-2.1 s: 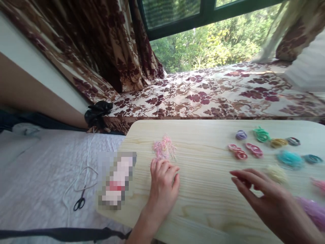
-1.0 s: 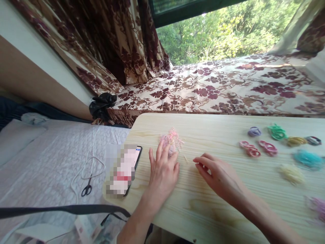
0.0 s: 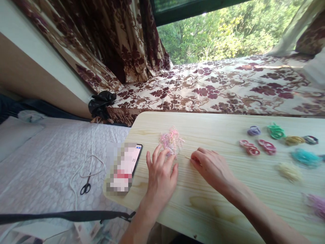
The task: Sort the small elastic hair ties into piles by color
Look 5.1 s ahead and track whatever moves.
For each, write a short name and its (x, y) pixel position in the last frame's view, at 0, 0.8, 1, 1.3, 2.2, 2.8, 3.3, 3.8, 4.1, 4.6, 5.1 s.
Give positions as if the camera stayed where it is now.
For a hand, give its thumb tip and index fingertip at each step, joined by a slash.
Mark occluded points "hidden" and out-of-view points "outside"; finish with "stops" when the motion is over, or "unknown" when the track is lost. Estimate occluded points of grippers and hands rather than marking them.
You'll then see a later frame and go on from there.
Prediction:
small pale yellow hair tie: (188, 159) (302, 176) (301, 171) hidden hidden hidden hidden hidden hidden hidden hidden
small pink hair tie: hidden hidden hidden hidden (181, 148) (180, 148) (193, 157) (273, 192) outside hidden hidden
left hand: (173, 162)/(177, 156) (188, 166)/(193, 160) (190, 166)/(194, 160) (177, 162)/(181, 157) (165, 163)/(169, 155) (166, 164)/(170, 156) (172, 164)/(177, 156) (206, 175)/(214, 169) (214, 178)/(225, 173) (220, 171)/(227, 164) (175, 158)/(179, 154)
right hand: (194, 157)/(195, 163) (300, 174)/(300, 180) (303, 169)/(301, 176) (293, 174)/(292, 178) (184, 148)/(180, 147) (183, 148)/(181, 151) (195, 155)/(195, 161) (282, 194)/(273, 198) outside outside (267, 188)/(255, 189)

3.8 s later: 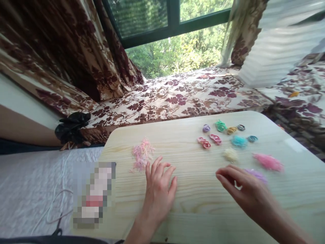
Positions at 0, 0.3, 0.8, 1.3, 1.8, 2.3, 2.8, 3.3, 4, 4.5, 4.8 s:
small pink hair tie: (216, 175) (259, 148) hidden hidden hidden hidden hidden hidden hidden hidden hidden
left hand: (171, 176)/(177, 168) (178, 177)/(186, 170) (177, 169)/(182, 162) (142, 168)/(147, 163) (132, 172)/(137, 169) (140, 166)/(141, 169) (138, 165)/(141, 169) (142, 165)/(146, 160) (139, 170)/(140, 173) stops
right hand: (219, 174)/(218, 180) (262, 148)/(256, 152) (264, 139)/(258, 143) (210, 173)/(207, 177) (168, 166)/(167, 172) stops

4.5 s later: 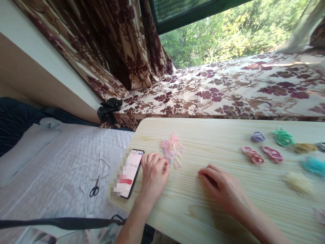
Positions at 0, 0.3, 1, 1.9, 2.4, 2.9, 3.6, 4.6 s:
small purple hair tie: hidden (169, 164) (181, 169) (230, 184) outside outside hidden hidden
left hand: (165, 163)/(169, 168) (167, 163)/(169, 168) (178, 168)/(183, 173) (194, 175)/(201, 177) (203, 179)/(208, 180) (206, 181)/(210, 182) (158, 167)/(162, 168) (160, 169)/(163, 174)
right hand: (202, 174)/(198, 177) (202, 174)/(199, 178) (203, 174)/(198, 177) (234, 184)/(229, 190) outside outside (213, 188)/(211, 188) (214, 188)/(212, 187)

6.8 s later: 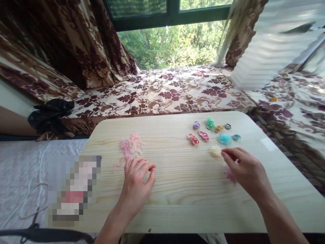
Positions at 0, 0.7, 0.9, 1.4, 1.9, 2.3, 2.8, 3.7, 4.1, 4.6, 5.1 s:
left hand: (152, 168)/(156, 170) (125, 173)/(130, 172) (131, 174)/(137, 170) (136, 166)/(141, 162) (127, 159)/(127, 161) (126, 158)/(126, 158) (125, 158)/(126, 161) (125, 161)/(127, 162) (126, 160)/(128, 164) (125, 165)/(129, 166) (128, 165)/(131, 167)
right hand: (223, 152)/(221, 153) (164, 170)/(163, 171) (162, 170)/(162, 171) (164, 171)/(162, 171) (164, 170)/(163, 171) (164, 172)/(163, 171) (164, 171)/(162, 170) stops

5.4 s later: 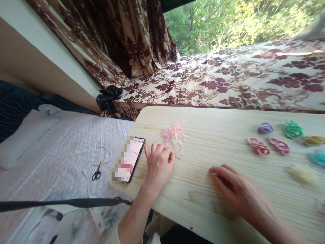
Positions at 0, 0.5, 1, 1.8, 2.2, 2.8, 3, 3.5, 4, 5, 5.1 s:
small light blue hair tie: (172, 155) (187, 163) (216, 181) outside outside hidden hidden hidden hidden hidden hidden
left hand: (170, 154)/(172, 157) (184, 163)/(188, 168) (208, 177)/(217, 185) (199, 177)/(207, 176) (192, 168)/(196, 165) (190, 159)/(193, 156) (188, 160)/(192, 158) (178, 161)/(183, 160) (163, 155)/(166, 158) (162, 162)/(165, 164) (164, 162)/(165, 163)
right hand: (213, 174)/(209, 174) (215, 172)/(209, 175) (231, 183)/(220, 176) outside outside outside/(310, 169) outside/(323, 167) (229, 180)/(217, 178) (219, 178)/(212, 171) stops

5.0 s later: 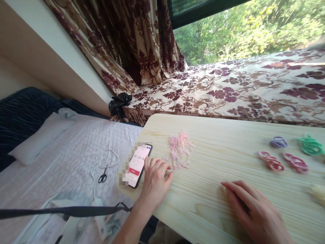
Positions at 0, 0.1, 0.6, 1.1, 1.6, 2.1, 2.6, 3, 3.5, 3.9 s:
left hand: (169, 171)/(171, 172) (170, 170)/(172, 171) (167, 170)/(171, 174) (169, 167)/(172, 169) (172, 167)/(175, 169) (170, 166)/(174, 171) (197, 176)/(204, 182) (191, 185)/(200, 191) (191, 189)/(202, 191) (191, 191)/(203, 190)
right hand: (226, 192)/(220, 185) (226, 192)/(220, 185) (226, 192)/(221, 185) (226, 192)/(221, 184) (226, 192)/(221, 185) (228, 191)/(221, 185) (231, 189)/(222, 185) (232, 187)/(223, 183) (235, 190)/(225, 188) (236, 191)/(224, 188)

